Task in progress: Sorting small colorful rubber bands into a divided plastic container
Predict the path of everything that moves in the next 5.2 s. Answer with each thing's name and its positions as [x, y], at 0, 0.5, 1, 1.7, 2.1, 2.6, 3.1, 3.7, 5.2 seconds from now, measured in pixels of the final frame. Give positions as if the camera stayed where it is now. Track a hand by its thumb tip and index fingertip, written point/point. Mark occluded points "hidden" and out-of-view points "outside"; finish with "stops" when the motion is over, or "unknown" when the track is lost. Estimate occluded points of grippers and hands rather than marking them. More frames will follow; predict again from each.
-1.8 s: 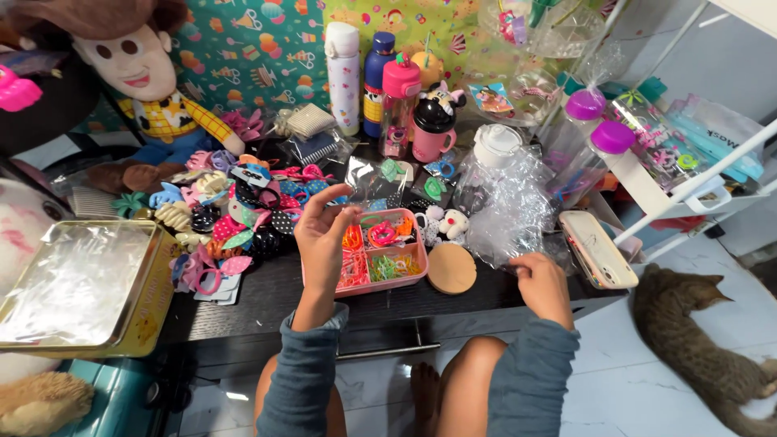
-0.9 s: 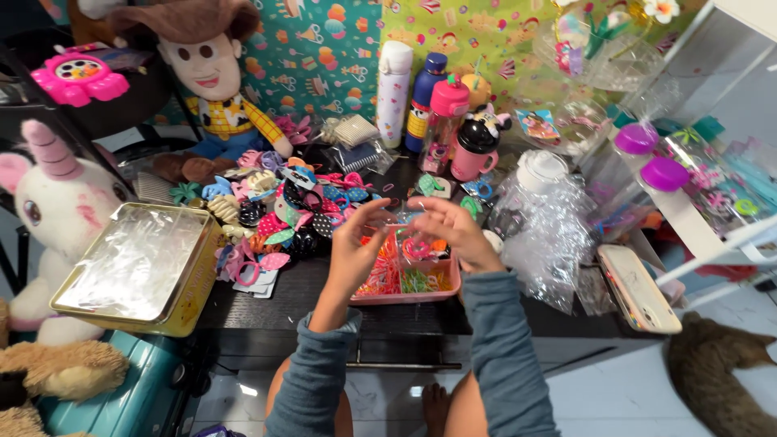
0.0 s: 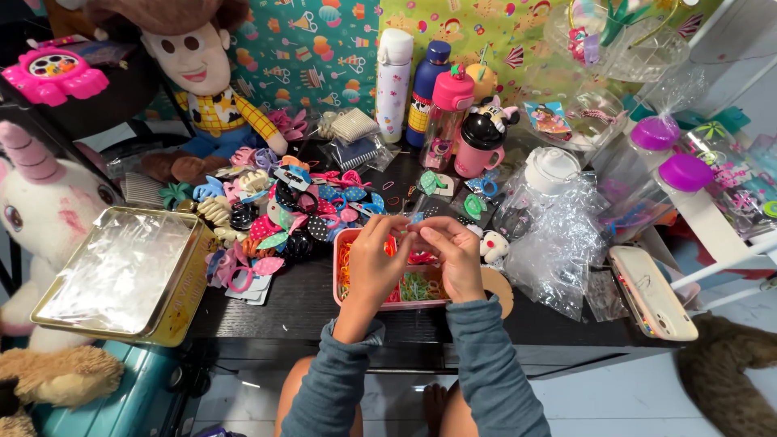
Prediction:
small clear plastic bag: [410, 228] [412, 237] [414, 241] [410, 224] [403, 214] [398, 226] [402, 205] [395, 218] [399, 226]
left hand: [411, 235]/[409, 225] [409, 235]/[413, 231] [400, 228]/[400, 227] [418, 234]/[396, 208] [382, 212]/[379, 213] [369, 204]/[373, 204] [391, 214]/[392, 204] [389, 227]/[390, 228] [392, 226]/[395, 212]
right hand: [423, 228]/[422, 224] [420, 234]/[418, 231] [425, 231]/[424, 231] [430, 232]/[424, 217] [419, 211]/[411, 221] [419, 217]/[418, 216] [413, 213]/[421, 213] [414, 217]/[401, 207] [399, 231]/[402, 222]

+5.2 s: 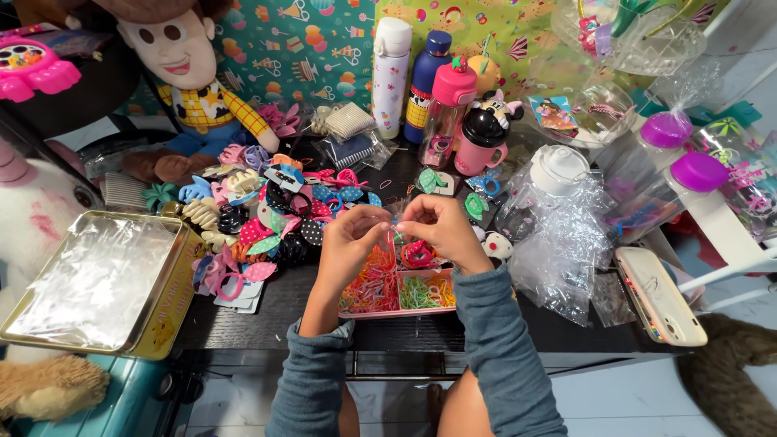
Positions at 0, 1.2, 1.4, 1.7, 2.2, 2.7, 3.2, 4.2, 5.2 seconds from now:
left hand: [388, 226]/[391, 212] [387, 225]/[384, 218] [385, 227]/[385, 219] [387, 225]/[389, 215] [384, 222]/[392, 212] [369, 214]/[385, 206] [376, 217]/[388, 209] [375, 213]/[389, 206] [391, 222]/[376, 188]
right hand: [396, 231]/[399, 222] [404, 223]/[407, 220] [399, 230]/[400, 218] [400, 229]/[401, 223] [405, 227]/[404, 221] [400, 227]/[404, 218] [407, 228]/[414, 225] [409, 220]/[406, 219] [425, 207]/[389, 219]

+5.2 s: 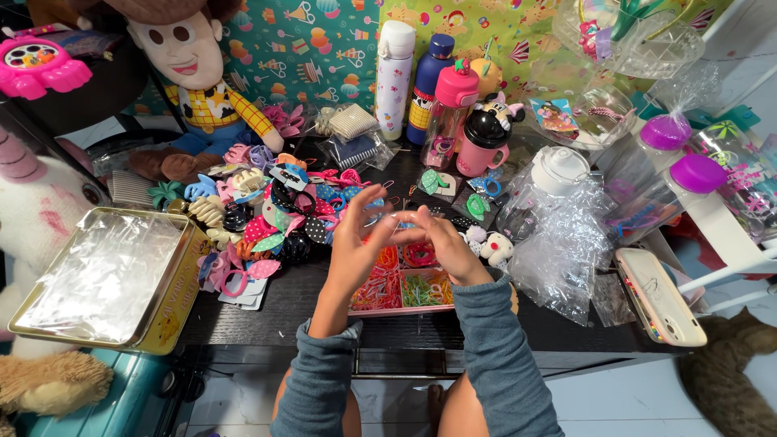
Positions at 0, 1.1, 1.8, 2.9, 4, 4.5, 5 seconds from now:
small clear plastic bag: [395, 222] [396, 219] [379, 205] [375, 204] [372, 204] [375, 204] [392, 220]
left hand: [394, 221]/[380, 187] [396, 244]/[394, 201] [384, 228]/[364, 194] [384, 227]/[359, 190] [377, 227]/[356, 189] [381, 229]/[358, 190] [396, 248]/[388, 201]
right hand: [427, 206]/[392, 218] [412, 211]/[391, 210] [448, 215]/[434, 212] [395, 250]/[393, 244] [388, 255]/[384, 249] [395, 235]/[395, 232] [400, 217]/[398, 211]

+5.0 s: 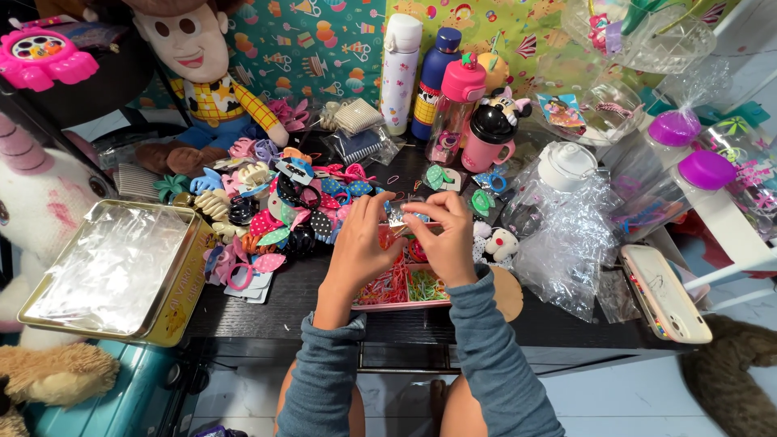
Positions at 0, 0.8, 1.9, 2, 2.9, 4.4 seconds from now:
small clear plastic bag: [398, 217] [379, 203] [373, 201] [373, 202] [407, 217] [404, 213]
left hand: [402, 245]/[394, 198] [384, 228]/[364, 188] [386, 226]/[361, 184] [386, 227]/[362, 184] [405, 249]/[395, 199] [401, 246]/[392, 196]
right hand: [406, 214]/[404, 208] [398, 255]/[401, 253] [408, 237]/[398, 240] [397, 258]/[390, 247] [431, 210]/[428, 204] [411, 226]/[403, 227]

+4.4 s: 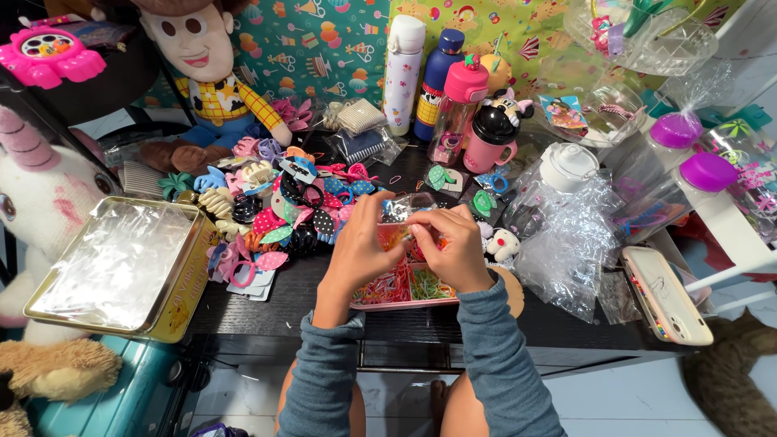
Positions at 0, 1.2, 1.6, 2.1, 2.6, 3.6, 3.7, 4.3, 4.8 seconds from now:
small clear plastic bag: [407, 211] [384, 204] [406, 219] [396, 219] [383, 204] [398, 207] [402, 205] [406, 204] [413, 206]
bunch of yellow rubber bands: hidden [396, 241] [429, 208] [391, 236] [381, 215] [387, 226] [392, 228] [395, 226] [415, 218]
left hand: [404, 245]/[395, 195] [388, 233]/[369, 193] [406, 251]/[399, 207] [404, 252]/[397, 209] [392, 227]/[370, 211] [397, 236]/[377, 217] [390, 238]/[379, 222] [385, 230]/[380, 218] [380, 227]/[378, 205]
right hand: [413, 224]/[406, 225] [402, 248]/[397, 245] [435, 213]/[432, 209] [422, 225]/[404, 208] [440, 216]/[427, 216] [430, 213]/[427, 207] [440, 206]/[436, 203] [438, 210]/[436, 188] [410, 223]/[409, 216]

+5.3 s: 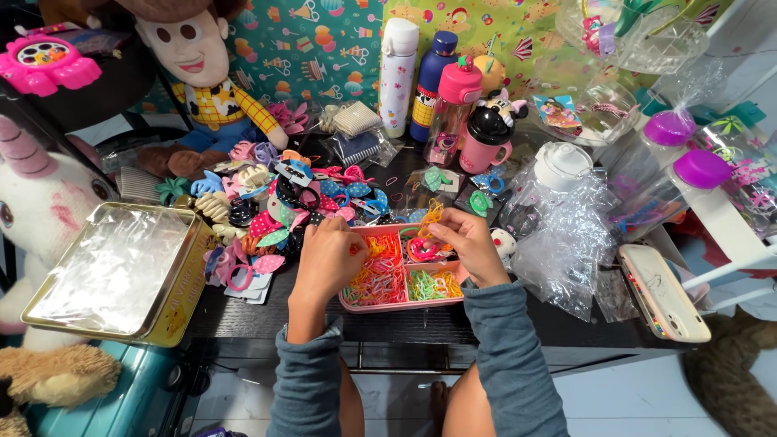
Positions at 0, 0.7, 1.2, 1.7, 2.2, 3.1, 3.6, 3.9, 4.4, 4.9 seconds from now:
small clear plastic bag: [425, 209] [422, 210] [414, 224] [412, 222] [416, 207] [410, 224] [414, 210] [413, 211] [412, 212] [411, 228]
bunch of yellow rubber bands: [431, 218] [430, 221] [416, 236] [414, 238] [426, 221] [413, 238] [421, 223] [420, 224] [418, 225] [413, 241]
left hand: [364, 257]/[362, 255] [378, 248]/[377, 245] [395, 219]/[396, 216] [394, 223]/[400, 221] [376, 256]/[374, 247] [403, 217]/[403, 215] [362, 235]/[364, 239] [377, 256]/[371, 248] [369, 239]/[369, 236] [386, 221]/[397, 198]
right hand: [428, 225]/[428, 222] [427, 228]/[426, 223] [413, 244]/[412, 237] [412, 245]/[410, 238] [424, 230]/[425, 225] [412, 242]/[413, 239] [423, 233]/[421, 227] [423, 234]/[422, 228] [420, 235]/[420, 231] [414, 242]/[414, 236]

